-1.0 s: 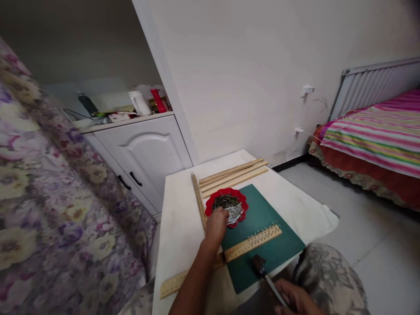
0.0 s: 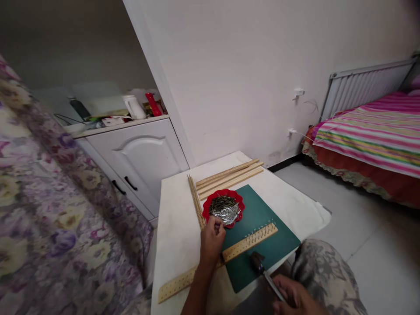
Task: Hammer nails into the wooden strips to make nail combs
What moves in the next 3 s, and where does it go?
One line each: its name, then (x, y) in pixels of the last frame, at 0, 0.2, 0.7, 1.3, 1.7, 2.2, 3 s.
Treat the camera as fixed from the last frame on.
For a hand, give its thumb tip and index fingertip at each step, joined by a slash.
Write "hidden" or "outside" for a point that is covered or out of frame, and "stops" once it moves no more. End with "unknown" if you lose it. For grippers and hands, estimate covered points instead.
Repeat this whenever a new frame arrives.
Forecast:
claw hammer with steel shaft: hidden (279, 264) (282, 257) (280, 263) (280, 263) (277, 264) (256, 258)
small steel nail: (220, 224) (236, 244) (265, 263) (240, 240) (242, 239) (243, 238) (241, 241)
left hand: (223, 227)/(224, 227) (238, 243)/(235, 245) (260, 262)/(258, 263) (238, 242)/(240, 244) (241, 239)/(243, 242) (242, 239)/(244, 241) (239, 243)/(243, 246)

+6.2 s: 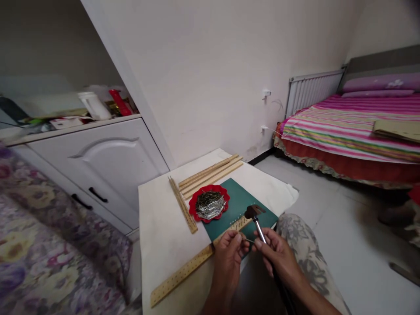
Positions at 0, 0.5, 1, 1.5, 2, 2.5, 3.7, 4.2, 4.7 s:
claw hammer with steel shaft: (262, 237) (267, 255) (268, 256) (268, 257) (268, 256) (250, 243) hidden hidden hidden
small steel nail: (247, 240) (257, 265) (235, 243) (233, 229) (234, 229) (232, 233) hidden hidden hidden
left hand: (242, 235)/(240, 236) (255, 268)/(258, 272) (237, 246)/(238, 247) (233, 229)/(235, 233) (232, 231)/(235, 233) (232, 232)/(236, 236) (202, 215)/(205, 215) (200, 212)/(202, 214) (210, 235)/(213, 239)
right hand: (256, 238)/(257, 237) (264, 265)/(263, 257) (265, 263)/(263, 259) (264, 264)/(264, 261) (264, 263)/(264, 262) (246, 251)/(245, 249) unknown

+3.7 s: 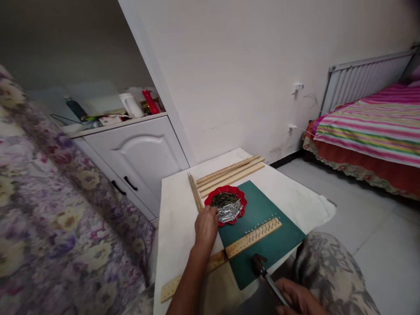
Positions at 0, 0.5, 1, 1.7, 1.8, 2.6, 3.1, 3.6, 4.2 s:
claw hammer with steel shaft: hidden hidden hidden (295, 277) (294, 277) (292, 275) (291, 276) (268, 262) (260, 259)
small steel nail: hidden hidden (230, 236) (279, 289) (279, 288) (243, 236) (244, 235) (243, 238) (241, 240)
left hand: (216, 216)/(219, 216) (215, 212)/(217, 214) (223, 240)/(225, 244) (271, 289)/(271, 294) (275, 287)/(273, 288) (243, 236)/(245, 239) (243, 236)/(246, 238) (242, 238)/(246, 239) (240, 241)/(243, 245)

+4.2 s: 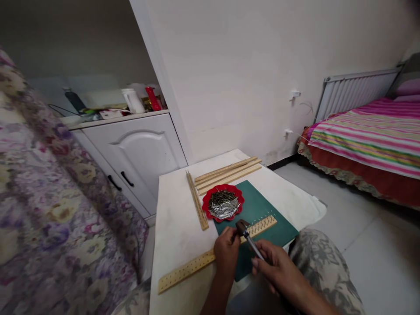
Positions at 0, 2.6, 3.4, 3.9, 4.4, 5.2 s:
claw hammer with steel shaft: (256, 250) (275, 274) (288, 266) (282, 269) stops
small steel nail: hidden (223, 221) (274, 278) (275, 277) (268, 274) (242, 234)
left hand: (237, 236)/(240, 239) (222, 219)/(220, 220) (266, 276)/(266, 281) (274, 287)/(282, 298) (265, 276)/(269, 282) (243, 235)/(245, 239)
right hand: (251, 257)/(250, 256) (271, 290)/(270, 289) (284, 276)/(280, 268) (280, 279)/(276, 271) stops

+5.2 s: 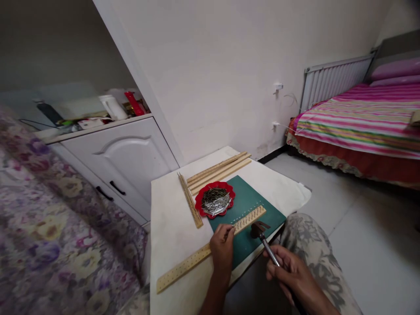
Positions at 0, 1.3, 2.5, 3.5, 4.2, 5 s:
claw hammer with steel shaft: (271, 254) (250, 247) (261, 263) (269, 247) (263, 258) (243, 241)
small steel nail: hidden hidden hidden (257, 255) (227, 228) (228, 229)
left hand: (233, 228)/(236, 232) (232, 231)/(236, 234) (211, 210)/(213, 212) (255, 258)/(256, 260) (227, 228)/(230, 231) (227, 230)/(231, 232)
right hand: (267, 261)/(266, 257) (247, 261)/(248, 259) (260, 280)/(258, 275) (262, 252)/(262, 247) (256, 265)/(257, 265) (237, 247)/(237, 244)

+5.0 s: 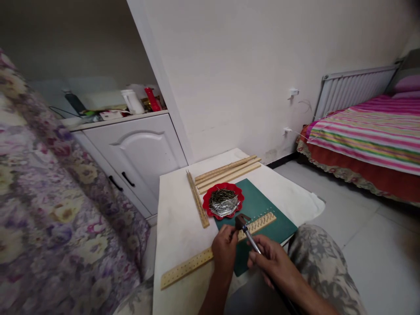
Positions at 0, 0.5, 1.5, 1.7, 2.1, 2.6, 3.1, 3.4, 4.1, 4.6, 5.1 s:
claw hammer with steel shaft: (255, 246) (254, 250) hidden hidden hidden (273, 262) (281, 258) (278, 261) (279, 260) (270, 257) (255, 251)
small steel nail: hidden hidden hidden hidden hidden (244, 230) (265, 272) (267, 273) (240, 234) stops
left hand: (235, 233)/(239, 235) (235, 234)/(239, 237) (223, 214)/(225, 214) (223, 214)/(224, 215) (225, 211)/(225, 211) (241, 234)/(243, 237) (265, 272)/(261, 272) (261, 270)/(261, 272) (239, 235)/(241, 239) (239, 235)/(242, 237) (238, 237)/(240, 243)
right hand: (249, 251)/(247, 248) (248, 258)/(248, 256) unknown

